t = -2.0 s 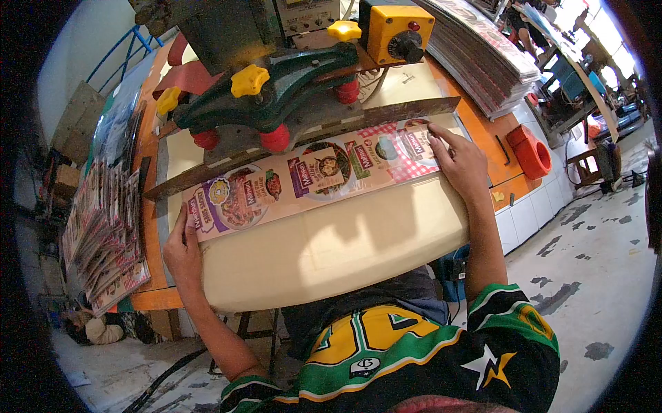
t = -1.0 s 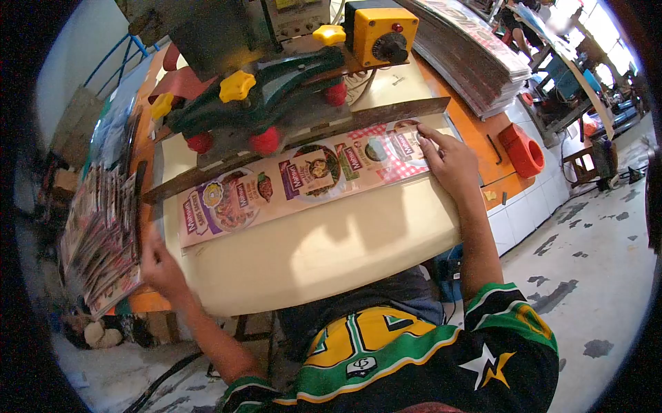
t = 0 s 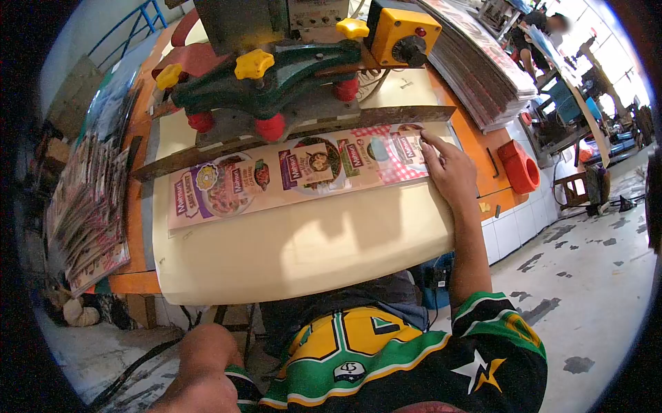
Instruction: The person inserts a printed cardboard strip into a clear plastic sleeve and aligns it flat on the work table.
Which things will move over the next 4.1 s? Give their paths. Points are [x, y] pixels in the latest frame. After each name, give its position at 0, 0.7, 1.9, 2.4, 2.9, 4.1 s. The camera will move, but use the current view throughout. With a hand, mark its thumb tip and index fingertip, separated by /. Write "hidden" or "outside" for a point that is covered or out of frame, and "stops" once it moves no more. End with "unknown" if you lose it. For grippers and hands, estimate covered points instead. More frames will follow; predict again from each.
right hand: [425, 146]/[426, 134] [425, 146]/[425, 135] [427, 145]/[428, 135] [427, 145]/[428, 134] [445, 139]/[443, 129] [427, 146]/[429, 134]

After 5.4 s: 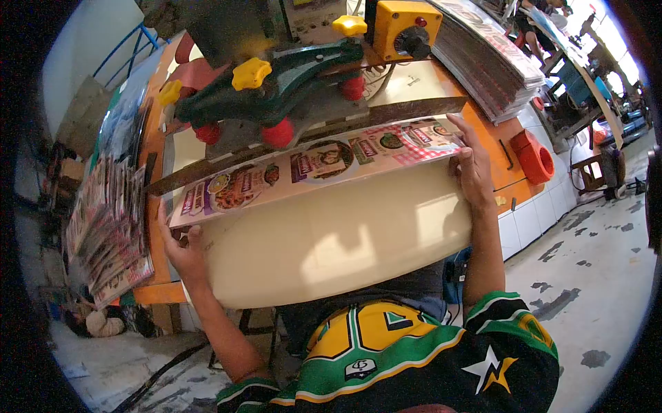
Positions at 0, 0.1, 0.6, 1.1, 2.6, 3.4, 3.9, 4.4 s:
left hand: [196, 227]/[166, 199] [189, 227]/[160, 200] [197, 216]/[184, 204] [203, 228]/[191, 201] [198, 227]/[189, 199] [198, 222]/[188, 201] [195, 222]/[181, 202] [184, 219]/[176, 215]
right hand: [466, 147]/[452, 121] [468, 143]/[452, 126] [447, 146]/[451, 124] [444, 162]/[440, 132] [447, 156]/[438, 131] [445, 155]/[439, 130] [444, 154]/[438, 128] [446, 145]/[447, 140]

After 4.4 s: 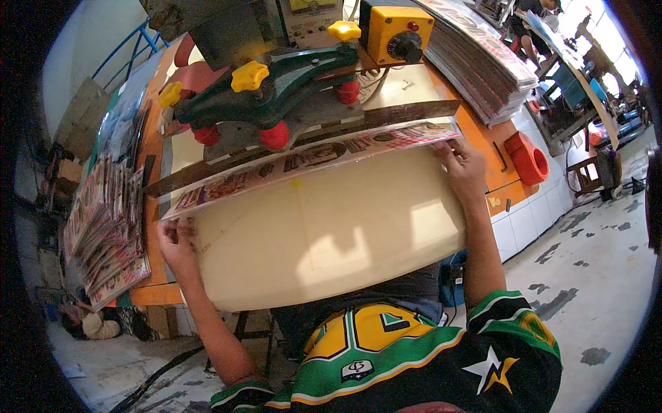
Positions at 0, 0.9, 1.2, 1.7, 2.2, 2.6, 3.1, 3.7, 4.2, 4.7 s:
printed cardboard strip in clear plastic sleeve: [308, 160] [315, 174] [313, 165] [315, 174] [315, 173] [309, 161] [315, 173] [312, 168] [312, 167] [305, 158]
left hand: [181, 220]/[173, 217] [226, 229]/[208, 209] [227, 226]/[210, 209] [224, 229]/[210, 207] [243, 228]/[227, 202] [243, 222]/[224, 198] [243, 222]/[233, 197] [244, 218]/[231, 191] [242, 221]/[225, 197] [188, 208]/[182, 198]
right hand: [439, 147]/[441, 143] [402, 188]/[410, 158] [399, 191]/[405, 151] [400, 190]/[408, 159] [395, 192]/[400, 159] [391, 194]/[399, 147] [392, 191]/[398, 158] [392, 185]/[400, 147] [411, 165]/[417, 158] [452, 128]/[443, 132]

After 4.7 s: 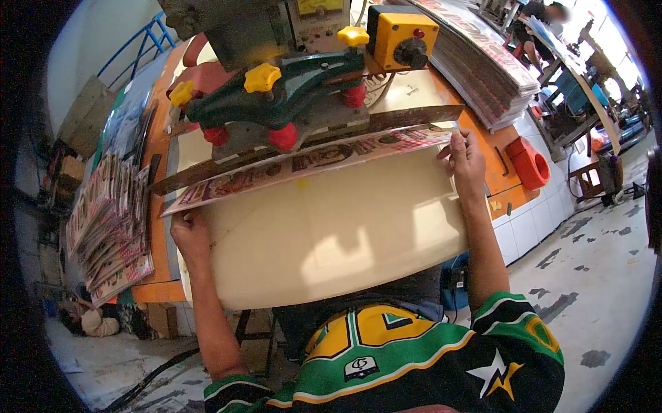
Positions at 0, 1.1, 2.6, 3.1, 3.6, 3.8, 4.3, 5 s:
printed cardboard strip in clear plastic sleeve: [312, 160] [315, 162] [355, 178] [372, 178] [357, 175] [354, 175] [355, 174] [349, 173]
left hand: [195, 207]/[189, 197] [177, 205]/[175, 198] [187, 223]/[184, 226] [236, 229]/[221, 203] [211, 215]/[204, 196] [203, 214]/[201, 194] [204, 213]/[199, 197] [204, 210]/[202, 199]
right hand: [455, 133]/[447, 136] [453, 146]/[453, 146] [522, 152]/[510, 143] [522, 150]/[523, 123] [520, 150]/[510, 129] [518, 148]/[509, 130] [519, 148]/[510, 130] [514, 145]/[508, 128]

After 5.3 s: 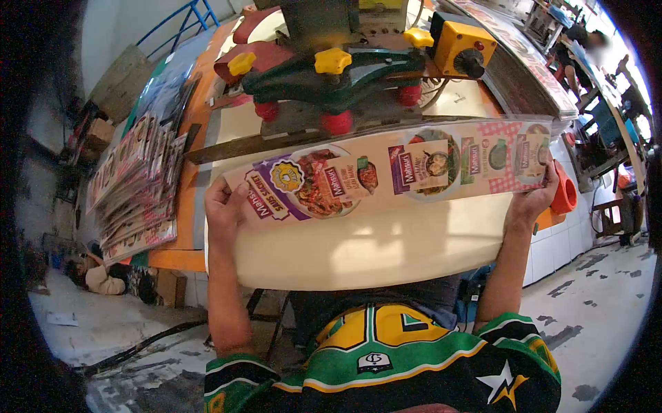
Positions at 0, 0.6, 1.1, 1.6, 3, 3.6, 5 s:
printed cardboard strip in clear plastic sleeve: [395, 167] [393, 171] [341, 174] [332, 191] [324, 225] [322, 222] [336, 231]
left hand: [244, 184]/[246, 171] [231, 181]/[239, 174] [166, 188]/[171, 183] [149, 196]/[147, 195] [439, 231]/[445, 219] [442, 227]/[451, 214] [428, 251]/[388, 186]
right hand: [550, 166]/[544, 153] [549, 162]/[543, 149] [482, 171]/[479, 163] [455, 195]/[452, 186] [416, 234]/[406, 221] [415, 229]/[407, 222] [412, 246]/[399, 228]

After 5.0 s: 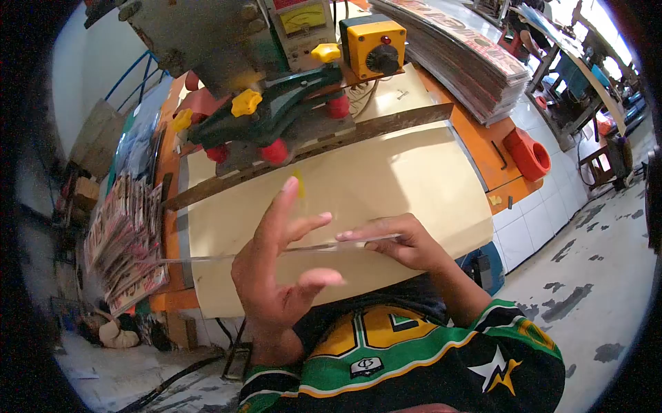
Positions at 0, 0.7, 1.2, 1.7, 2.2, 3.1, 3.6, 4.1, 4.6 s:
printed cardboard strip in clear plastic sleeve: [290, 250] [256, 256] [300, 260] [317, 265] [412, 266] [415, 269] [433, 176] [413, 191] [388, 216]
left hand: [329, 257]/[299, 204] [342, 245]/[347, 234] [226, 260]/[246, 251] [101, 303]/[103, 295] [99, 315]/[99, 302] [107, 310]/[110, 301] [119, 277]/[110, 267] [216, 257]/[214, 242] [226, 238]/[231, 237]
right hand: [366, 250]/[346, 236] [356, 264]/[347, 250] [359, 262]/[335, 248] [456, 235]/[431, 228] [566, 187]/[558, 182] [561, 169]/[560, 162] [559, 152]/[552, 140] [547, 155]/[542, 142] [539, 170]/[531, 152]

